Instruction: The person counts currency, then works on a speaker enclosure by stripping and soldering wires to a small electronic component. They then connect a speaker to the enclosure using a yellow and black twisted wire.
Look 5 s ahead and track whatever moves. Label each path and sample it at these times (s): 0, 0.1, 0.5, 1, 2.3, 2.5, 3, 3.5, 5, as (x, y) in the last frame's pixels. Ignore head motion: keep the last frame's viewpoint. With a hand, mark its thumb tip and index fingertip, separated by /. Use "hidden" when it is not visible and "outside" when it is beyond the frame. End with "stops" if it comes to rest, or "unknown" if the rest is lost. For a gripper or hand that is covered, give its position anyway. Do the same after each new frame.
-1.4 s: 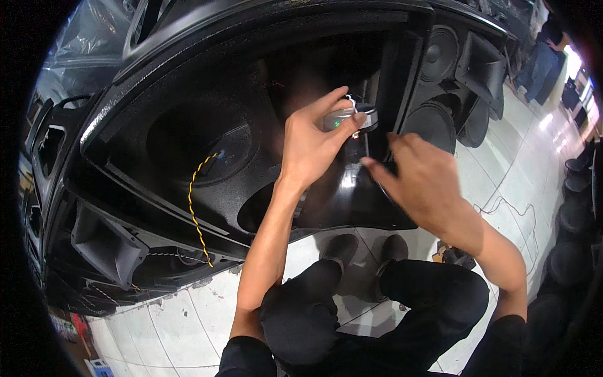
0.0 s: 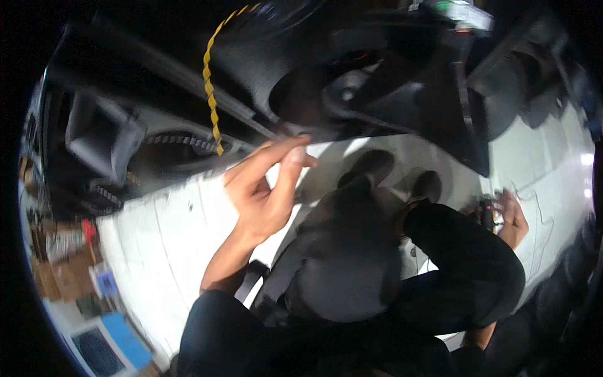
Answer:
blue solder spool: hidden hidden (303, 198) (303, 196) (306, 128) (326, 108) (377, 76) (389, 86) (386, 80)
orange-handled soldering iron: hidden hidden hidden hidden hidden hidden (533, 172) (510, 130) (502, 126)
left hand: (306, 151)/(311, 138) (292, 167)/(296, 163) (302, 202)/(301, 193) (294, 201)/(313, 182) (284, 133)/(303, 92) (318, 113)/(325, 75) (377, 105)/(374, 65) (389, 115)/(386, 78) (390, 111)/(384, 71)
right hand: (503, 204)/(500, 193) (501, 210)/(488, 206) (501, 203)/(485, 203) (514, 216)/(505, 211) (461, 267)/(463, 254) (465, 284)/(471, 273) (542, 210)/(536, 179) (525, 160)/(515, 129) (506, 163)/(514, 139)

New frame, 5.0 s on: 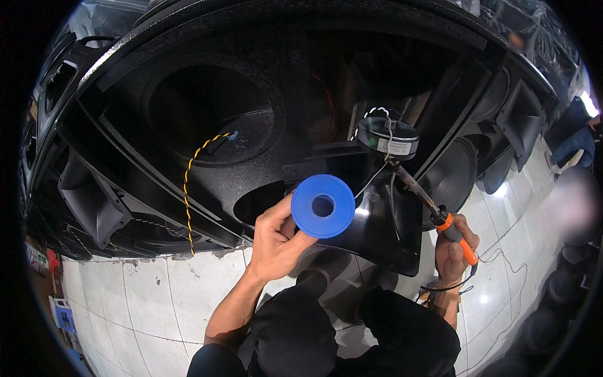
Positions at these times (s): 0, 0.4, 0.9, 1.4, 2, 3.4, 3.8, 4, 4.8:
orange-handled soldering iron: (440, 217) (442, 218) (443, 216) (431, 224) (430, 224) (426, 228) stops
right hand: (446, 248)/(452, 225) (444, 248)/(453, 227) (437, 247)/(453, 228) (417, 257)/(435, 240) (417, 254)/(433, 240) (415, 254)/(426, 243) stops

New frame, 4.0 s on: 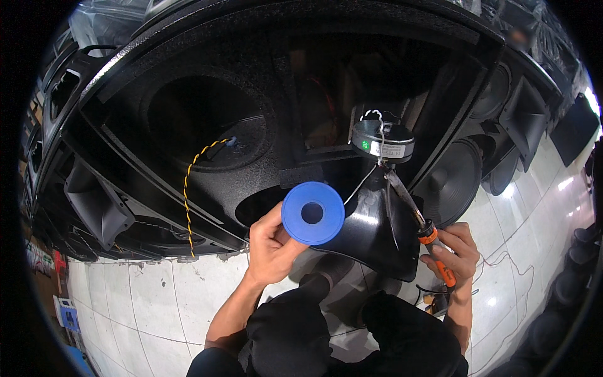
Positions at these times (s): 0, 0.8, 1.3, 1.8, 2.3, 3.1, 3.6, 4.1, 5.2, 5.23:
black horn tweeter with driver: (372, 203) (372, 203) (372, 203) (372, 203) (372, 203) (372, 203) (372, 203) (372, 203) (402, 184) (403, 178)
blue solder spool: (313, 213) (314, 213) (314, 212) (313, 212) (288, 220) hidden hidden hidden (251, 289) (251, 289)
orange-handled soldering iron: (426, 231) (425, 231) (426, 231) (426, 232) (467, 266) (464, 335) (445, 325) hidden hidden hidden
left hand: (317, 235)/(310, 204) (319, 235)/(312, 203) (317, 234)/(312, 203) (317, 233)/(312, 204) (292, 239)/(284, 215) (217, 251)/(214, 243) (205, 286)/(205, 284) (236, 299)/(236, 299) (334, 263)/(325, 232) (335, 264)/(327, 235)
right hand: (416, 258)/(425, 247) (415, 257)/(426, 247) (415, 256)/(425, 246) (414, 259)/(425, 248) (449, 298)/(466, 281) (475, 338)/(467, 335) (450, 326)/(445, 323) (436, 358)/(441, 353) (470, 166)/(480, 147) (472, 151)/(482, 130)

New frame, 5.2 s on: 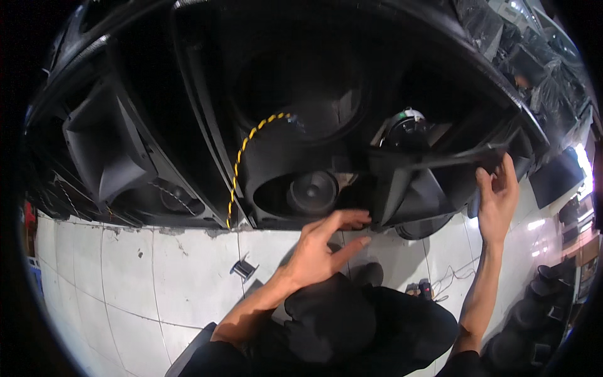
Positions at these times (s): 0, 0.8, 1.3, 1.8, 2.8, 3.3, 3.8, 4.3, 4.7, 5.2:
black horn tweeter with driver: (432, 179) (420, 144) stops
yellow and black twisted wire: (239, 156) (239, 156) (239, 156) (239, 156) (285, 173) (268, 170) (268, 167) (272, 161) (269, 157) (264, 161)
left hand: (365, 242)/(363, 215) (251, 243)/(260, 238) (223, 242)/(235, 233) (211, 205)/(219, 202) (298, 203)/(297, 201) (273, 206)/(274, 203) (277, 197)/(281, 196) (279, 196)/(280, 188) (279, 204)/(280, 193) (276, 202)/(273, 198)
right hand: (478, 171)/(487, 158) (355, 246)/(358, 244) (313, 214)/(311, 208) (314, 212)/(311, 209) (312, 240)/(314, 239) (300, 245)/(297, 243) (377, 241)/(376, 238) (295, 213)/(283, 229) (289, 224)/(289, 222) (292, 221)/(293, 218)

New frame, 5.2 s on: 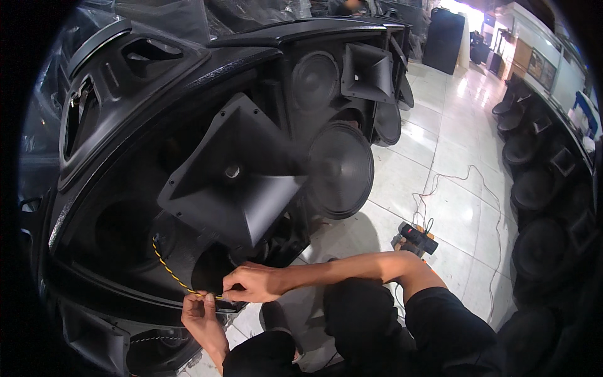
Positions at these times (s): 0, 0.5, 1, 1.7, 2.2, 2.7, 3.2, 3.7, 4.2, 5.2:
small round black speaker driver: (242, 253) (242, 253) (242, 253) (242, 253) (242, 253) (242, 253) (255, 245) (254, 252) (244, 339) (222, 357)
left hand: (210, 294)/(205, 294) (210, 286)/(210, 281) (224, 290)/(223, 283) (221, 294)/(217, 288) (218, 292)/(220, 287) (203, 294)/(206, 288) (181, 302)/(193, 298) (199, 309)/(205, 304) outside outside/(246, 337)
right hand: (228, 299)/(231, 295) (240, 283)/(244, 280) (236, 290)/(236, 287) (237, 294)/(238, 292) (233, 294)/(234, 292) (244, 269)/(241, 266) (273, 258)/(264, 252) (266, 251)/(258, 245) (292, 303)/(257, 305) outside/(262, 294)

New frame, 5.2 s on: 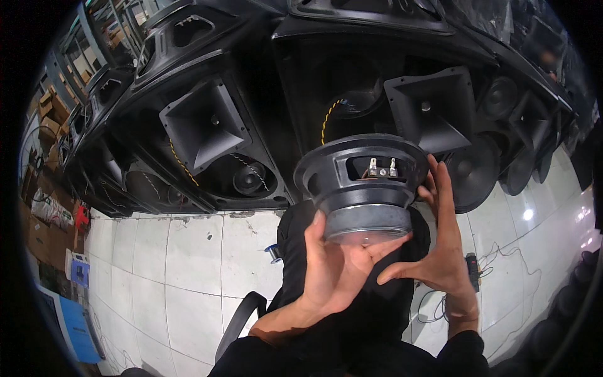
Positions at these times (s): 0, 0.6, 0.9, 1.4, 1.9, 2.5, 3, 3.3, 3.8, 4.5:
small round black speaker driver: (363, 188) (391, 189) (372, 169) (357, 163) (353, 151) (352, 147) (349, 146) (346, 145) (334, 135) (328, 137)
yellow and black twisted wire: (327, 118) (327, 118) (322, 123) (318, 118) (324, 117) (327, 119) (323, 121) (324, 128) (329, 132) (340, 132)
left hand: (317, 208)/(377, 196) (354, 221)/(349, 198) (329, 149)/(322, 154) (306, 136)/(310, 144) (322, 135)/(325, 141) (328, 139)/(330, 145) (322, 142)/(326, 148) (326, 153)/(327, 157) (343, 161)/(340, 157) (355, 174)/(344, 157)
right hand: (377, 277)/(442, 160) (432, 214)/(457, 178) (374, 220)/(413, 176) (344, 199)/(378, 166) (353, 187)/(379, 146) (352, 182)/(383, 145) (352, 179)/(383, 146) (353, 180)/(381, 145) (356, 141)/(359, 137) (355, 138)/(359, 138)

